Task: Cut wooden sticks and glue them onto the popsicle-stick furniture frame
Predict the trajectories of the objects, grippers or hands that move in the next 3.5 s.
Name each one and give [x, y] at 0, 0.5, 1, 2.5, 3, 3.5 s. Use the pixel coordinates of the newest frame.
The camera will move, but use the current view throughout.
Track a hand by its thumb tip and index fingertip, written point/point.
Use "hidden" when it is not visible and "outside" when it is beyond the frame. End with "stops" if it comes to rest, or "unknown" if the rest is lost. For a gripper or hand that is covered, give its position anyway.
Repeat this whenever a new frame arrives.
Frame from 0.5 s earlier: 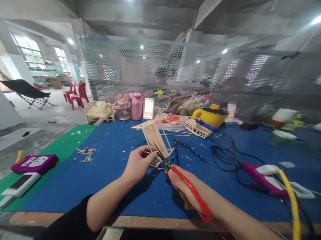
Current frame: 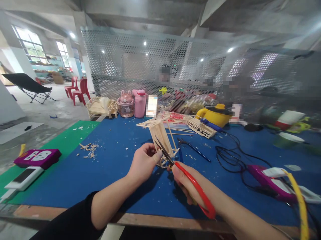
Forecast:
red-handled scissors: [183, 174] [184, 173] [183, 170] [179, 170] [177, 173] [178, 169]
left hand: [163, 152]/[160, 150] [165, 155]/[164, 156] [159, 147]/[160, 148] [160, 148]/[161, 151] [159, 148]/[161, 152] [158, 149]/[160, 154]
right hand: [171, 163]/[170, 175] [172, 162]/[170, 175] [174, 157]/[168, 167] [168, 158]/[166, 171] [169, 180]/[172, 182] [173, 184]/[168, 178]

